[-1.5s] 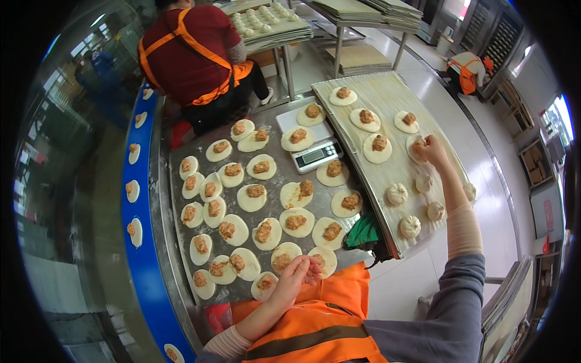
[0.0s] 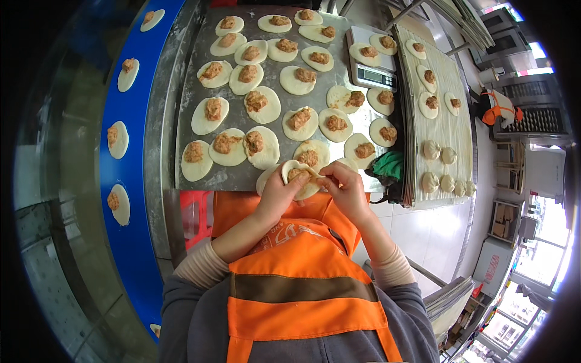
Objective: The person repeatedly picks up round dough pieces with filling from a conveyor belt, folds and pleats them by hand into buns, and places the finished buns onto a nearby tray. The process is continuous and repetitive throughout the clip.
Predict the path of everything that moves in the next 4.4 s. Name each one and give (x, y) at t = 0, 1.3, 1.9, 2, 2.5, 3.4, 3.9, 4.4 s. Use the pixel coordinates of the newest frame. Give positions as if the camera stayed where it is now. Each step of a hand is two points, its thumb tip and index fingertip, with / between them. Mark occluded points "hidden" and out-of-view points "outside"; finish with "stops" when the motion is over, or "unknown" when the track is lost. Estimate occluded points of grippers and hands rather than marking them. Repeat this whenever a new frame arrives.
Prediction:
left hand: (307, 176)/(305, 167) (303, 175)/(306, 161) (302, 176)/(312, 164) (295, 172)/(305, 159) (293, 173)/(300, 154) (286, 146)/(304, 152) (280, 146)/(303, 156) (280, 160)/(298, 163)
right hand: (323, 179)/(321, 171) (319, 174)/(317, 166) (311, 178)/(307, 168) (311, 173)/(308, 162) (307, 172)/(302, 158) (307, 170)/(302, 161) (305, 173)/(303, 164) (301, 175)/(300, 166)

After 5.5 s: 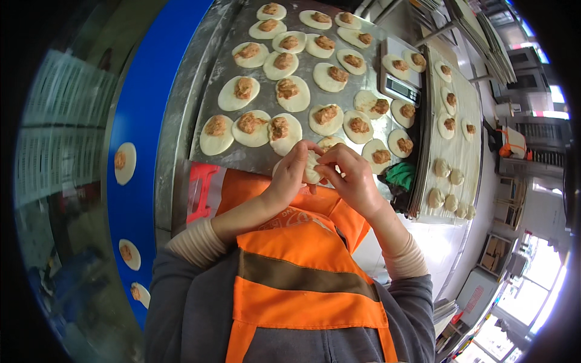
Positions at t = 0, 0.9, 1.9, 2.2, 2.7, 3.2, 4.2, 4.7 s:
dough round with filling (bun): (313, 168) (456, 186) (467, 186) stops
dough round with filling (bun): (124, 163) hidden (141, 299) (127, 263) (283, 167) (281, 168) (289, 173) (284, 174)
left hand: (302, 142)/(321, 155) (108, 176)/(112, 163) (141, 289)/(132, 287) (129, 259)/(120, 243) (248, 149)/(290, 138) (290, 169)/(286, 157) (299, 178)/(303, 165) (287, 171)/(294, 162)
right hand: (318, 176)/(323, 164) (466, 188)/(470, 180) (400, 82)/(393, 65) (341, 116)/(329, 95) (305, 156)/(296, 153) (306, 169)/(305, 162) (297, 169)/(296, 162) (298, 170)/(295, 162)

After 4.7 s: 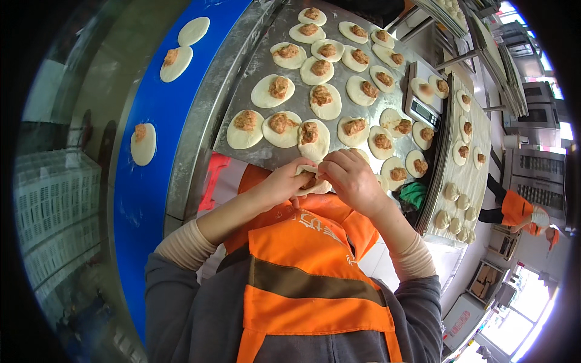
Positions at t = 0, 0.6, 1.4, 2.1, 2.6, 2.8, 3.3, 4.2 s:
dough round with filling (bun): (311, 178) (311, 172) (310, 168) (315, 165) (313, 168) (308, 172) (302, 175) (404, 186)
left hand: (313, 176)/(319, 168) (308, 168)/(319, 157) (310, 164)/(318, 149) (308, 137)/(321, 149) (306, 142)/(321, 151) (303, 144)/(319, 155) (298, 147)/(315, 162) (320, 142)/(334, 152)
right hand: (326, 176)/(325, 168) (323, 173)/(323, 164) (318, 167)/(317, 159) (324, 167)/(323, 158) (325, 166)/(326, 159) (325, 170)/(322, 164) (315, 175)/(312, 166) (341, 184)/(350, 168)

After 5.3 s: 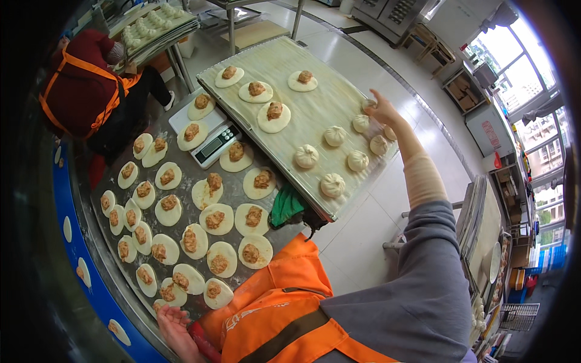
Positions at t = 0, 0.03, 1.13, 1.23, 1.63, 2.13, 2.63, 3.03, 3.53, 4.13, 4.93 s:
dough round with filling (bun): (83, 272) (83, 272) (83, 272) (83, 272) outside outside (196, 307) (210, 301) (214, 297) (221, 300) (223, 301)
left hand: (159, 315)/(165, 306) (160, 314)/(166, 305) (132, 352)/(131, 349) (130, 346)/(130, 345) (147, 350)/(148, 353) outside (179, 332)/(173, 317) (200, 312)/(193, 304) (207, 309)/(197, 299) (214, 310)/(208, 298) (216, 309)/(212, 299)
right hand: (367, 105)/(369, 92) (369, 103)/(370, 90) (357, 81)/(354, 66) (334, 84)/(326, 69) (278, 112)/(265, 100) (207, 157)/(194, 149) (172, 316)/(173, 310) (198, 301)/(192, 297) (199, 308)/(190, 304) (202, 311)/(196, 309) (205, 309)/(193, 314)

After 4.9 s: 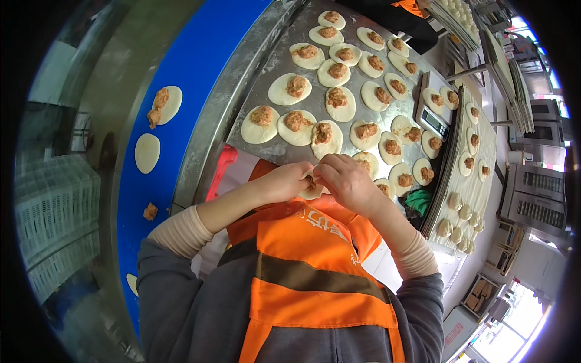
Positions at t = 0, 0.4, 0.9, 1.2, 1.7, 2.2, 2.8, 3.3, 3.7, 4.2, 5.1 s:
dough round with filling (bun): (311, 184) (315, 177) (316, 164) (318, 167) (320, 159) (320, 160) (322, 160) (321, 157) (315, 156) (331, 160) (374, 172)
left hand: (314, 184)/(317, 173) (312, 172)/(322, 156) (316, 166)/(321, 150) (314, 165)/(322, 145) (312, 158)/(320, 138) (305, 137)/(327, 144) (312, 135)/(325, 150) (310, 139)/(327, 148) (301, 136)/(316, 148) (314, 140)/(324, 147) (334, 146)/(346, 155)
right hand: (324, 177)/(317, 167) (329, 168)/(328, 160) (328, 164)/(326, 155) (331, 166)/(329, 157) (325, 164)/(324, 152) (329, 154)/(326, 145) (331, 161)/(330, 150) (330, 165)/(328, 157) (327, 166)/(319, 151) (334, 163)/(335, 156) (347, 178)/(353, 168)

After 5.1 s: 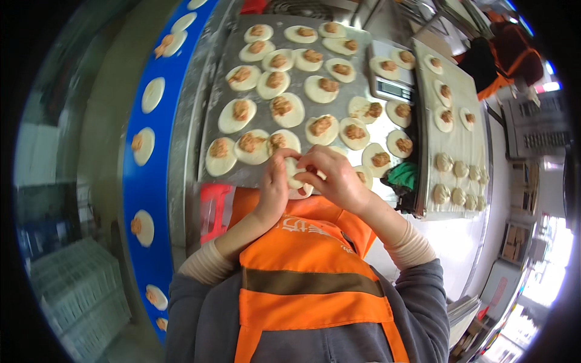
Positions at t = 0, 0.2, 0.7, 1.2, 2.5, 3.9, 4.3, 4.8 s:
dough round with filling (bun): (295, 172) (297, 174) (345, 163) (486, 145) hidden (485, 147) stops
dough round with filling (bun): (197, 4) (197, 4) (197, 4) (197, 4) (197, 4) (116, 127) (113, 163) (199, 153)
left hand: (278, 156)/(298, 159) (273, 150)/(297, 157) (321, 128)/(345, 131) (277, 133)/(288, 140) (139, 186)/(132, 181) (151, 131)/(137, 125) (151, 168)/(142, 158) (202, 160)/(196, 143)
right hand: (302, 181)/(303, 170) (308, 181)/(309, 172) (342, 181)/(348, 144) (478, 144)/(485, 139) (419, 83)/(412, 70) (358, 142)/(354, 129) (338, 146)/(333, 134) (283, 169)/(277, 144)

